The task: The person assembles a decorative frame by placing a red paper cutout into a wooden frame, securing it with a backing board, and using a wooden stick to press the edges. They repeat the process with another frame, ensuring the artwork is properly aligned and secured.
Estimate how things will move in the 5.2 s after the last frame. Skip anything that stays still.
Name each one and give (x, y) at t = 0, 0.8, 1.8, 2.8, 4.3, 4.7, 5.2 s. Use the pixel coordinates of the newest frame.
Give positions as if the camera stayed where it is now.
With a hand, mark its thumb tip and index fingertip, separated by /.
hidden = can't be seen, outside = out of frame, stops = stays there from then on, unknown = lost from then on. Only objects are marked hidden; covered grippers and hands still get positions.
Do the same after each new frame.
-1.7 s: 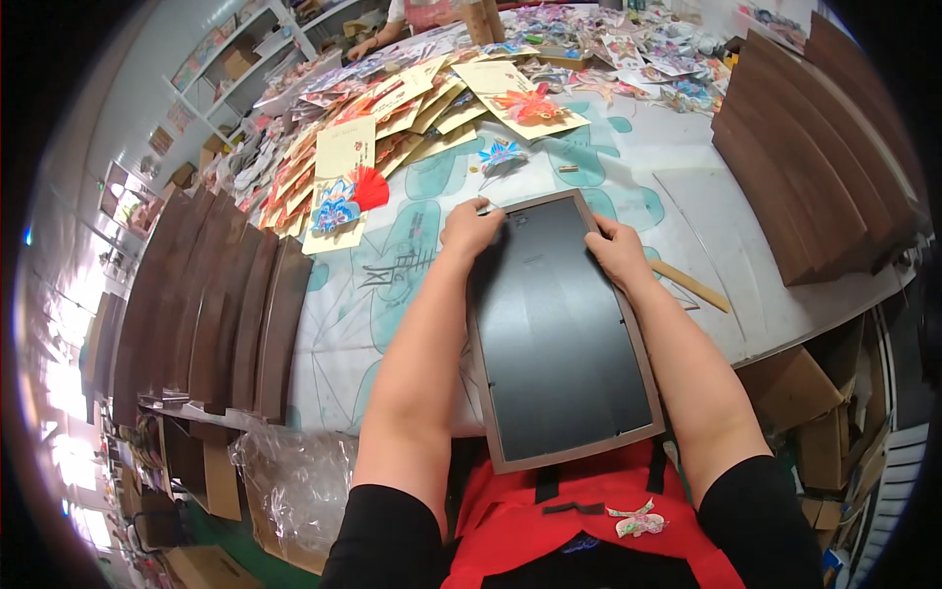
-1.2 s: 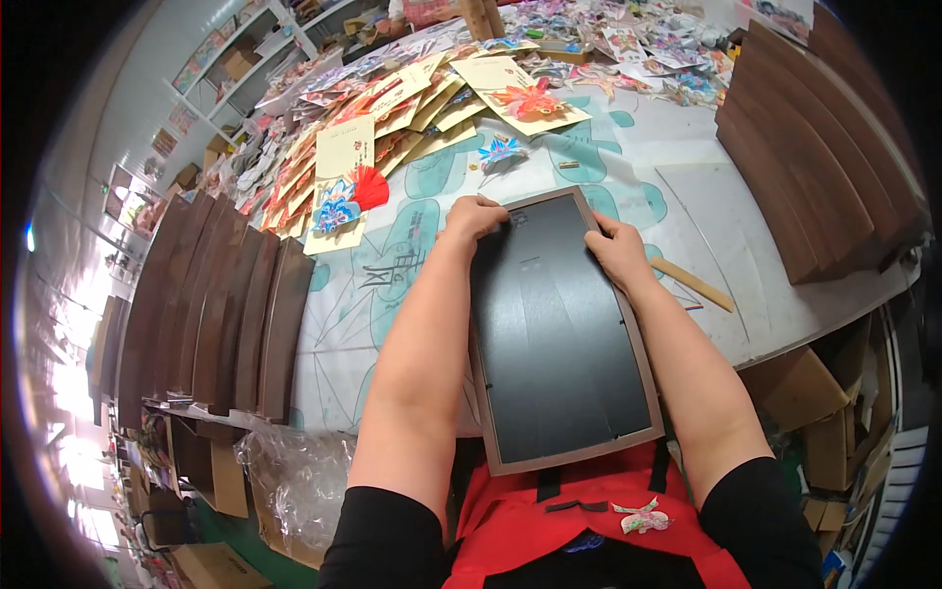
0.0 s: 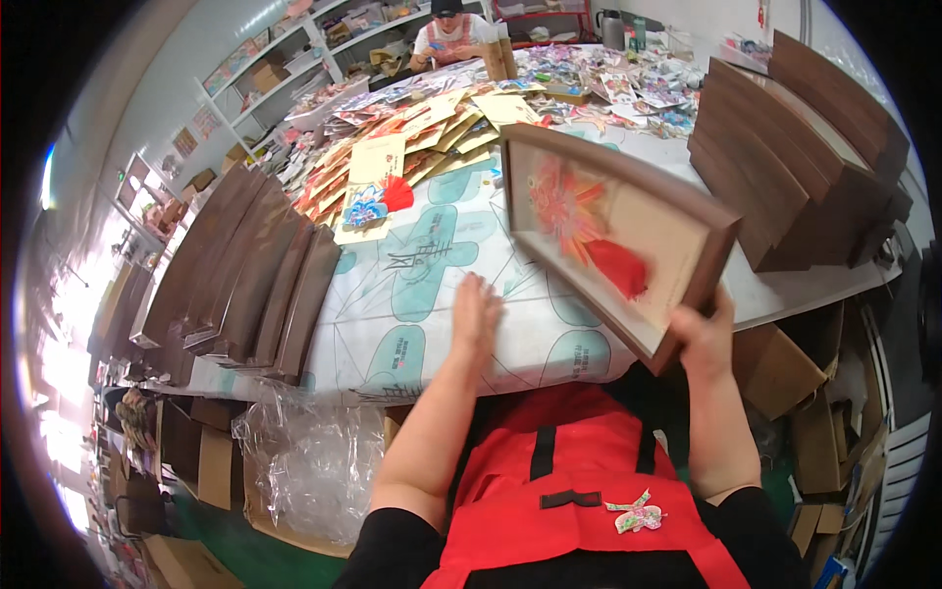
brown wooden shadow-box frame with red goldfish artwork: (611, 240) (590, 231) (582, 253) (542, 320) hidden (537, 320) (538, 321)
left hand: (470, 275)/(473, 274) (652, 322)/(629, 253) (581, 364)/(571, 318) (523, 359)/(477, 323) unknown
right hand: (663, 316)/(668, 276) (678, 343)/(659, 293) (677, 344)/(654, 306) (586, 354)/(569, 344) (559, 339)/(524, 332) stops

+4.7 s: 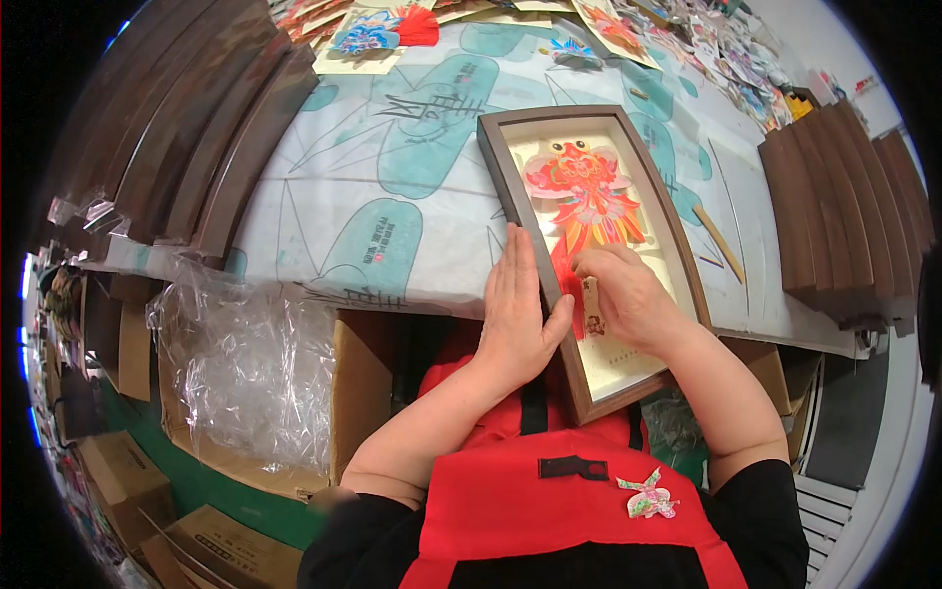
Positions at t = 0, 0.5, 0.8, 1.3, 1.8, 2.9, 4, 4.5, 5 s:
brown wooden shadow-box frame with red goldfish artwork: (593, 252) (594, 253) (596, 254) (599, 256) (604, 258) (603, 283) stops
left hand: (560, 299)/(518, 229) (559, 298)/(516, 230) (559, 299)/(516, 230) (554, 294)/(519, 231) (544, 290)/(514, 231) (511, 361)/(500, 308) (519, 358)/(503, 303) (522, 359)/(505, 303) unknown
right hand: (609, 285)/(578, 267) (604, 284)/(574, 268) (604, 288)/(573, 265) (592, 309)/(567, 269) (618, 380)/(596, 343) (583, 327)/(568, 300) (586, 325)/(562, 302) (581, 334)/(560, 303) (586, 342)/(556, 321)

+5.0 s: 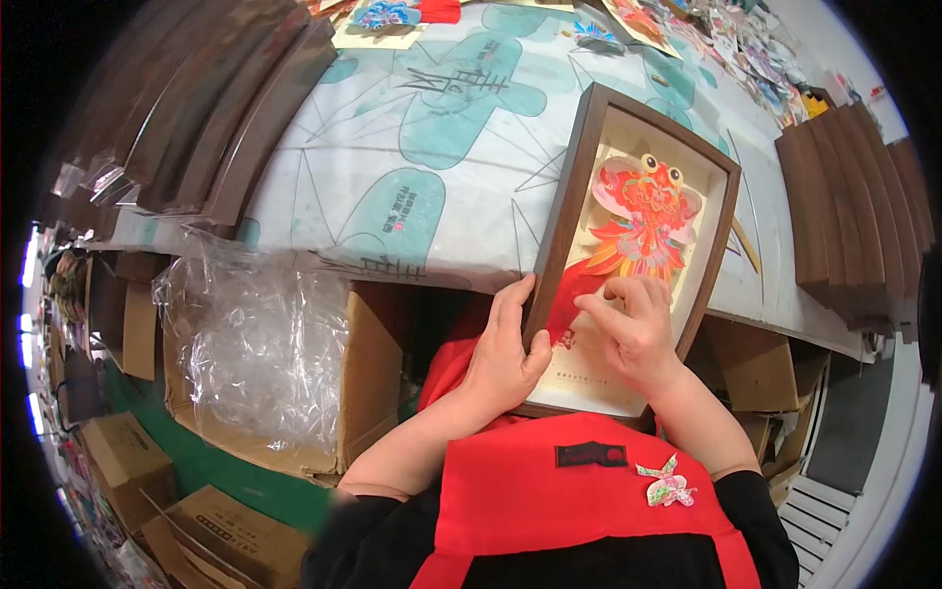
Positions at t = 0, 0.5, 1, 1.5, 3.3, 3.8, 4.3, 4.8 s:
flat wooden stick: (746, 244) (746, 244) (746, 244) (746, 244) (746, 244) (730, 225) (617, 288) (616, 289)
right hand: (607, 320)/(579, 297) (605, 312)/(582, 289) (606, 309)/(586, 279) (606, 307)/(584, 277) (631, 297)/(627, 271) (734, 232)/(739, 234) (638, 304)/(626, 274) (642, 307)/(622, 274)

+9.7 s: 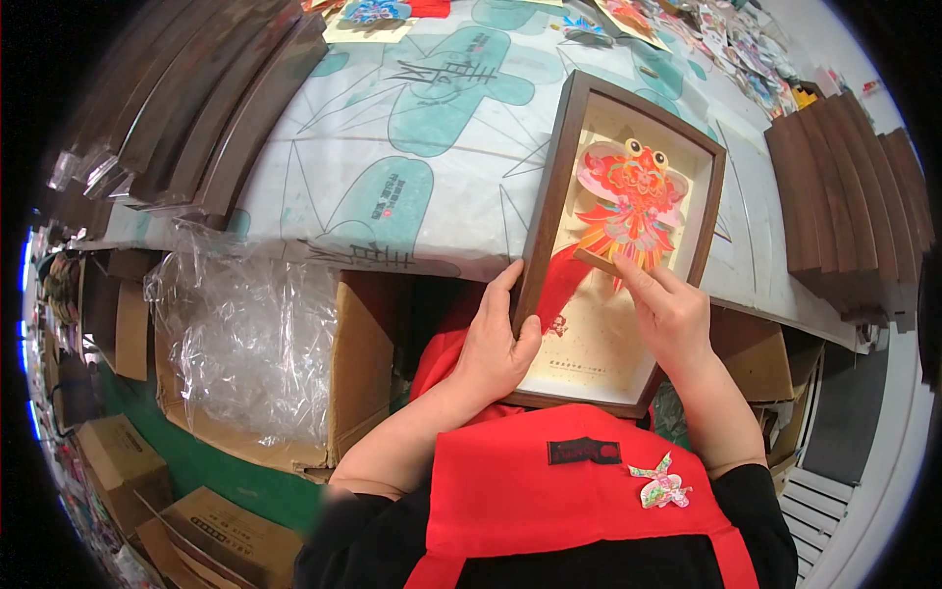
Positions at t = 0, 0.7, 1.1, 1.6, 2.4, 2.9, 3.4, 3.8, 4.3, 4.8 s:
flat wooden stick: (611, 268) (609, 267) (600, 276) (603, 273) (602, 279) (606, 282) (602, 285) (609, 281) (609, 272) (606, 271)

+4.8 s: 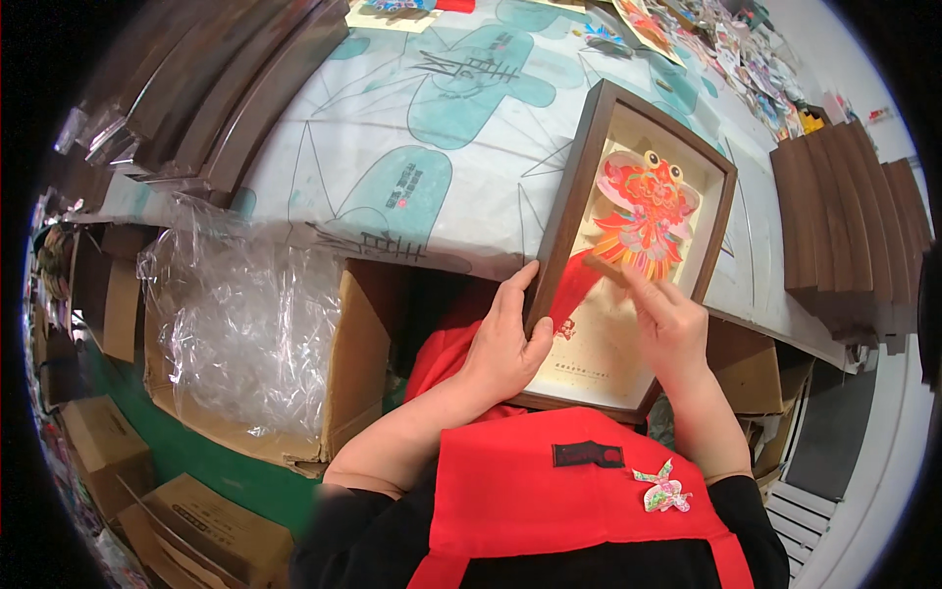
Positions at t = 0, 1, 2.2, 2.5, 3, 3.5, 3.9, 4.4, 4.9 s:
flat wooden stick: (618, 277) (618, 275) (611, 294) (613, 293) (607, 295) (745, 252) stops
right hand: (635, 298)/(624, 264) (640, 295)/(628, 261) (638, 310)/(621, 278) (638, 307)/(623, 275) (637, 311)/(616, 282) (700, 255)/(715, 216) (572, 372)/(558, 327) (580, 296)/(592, 239) (636, 382)/(629, 357)

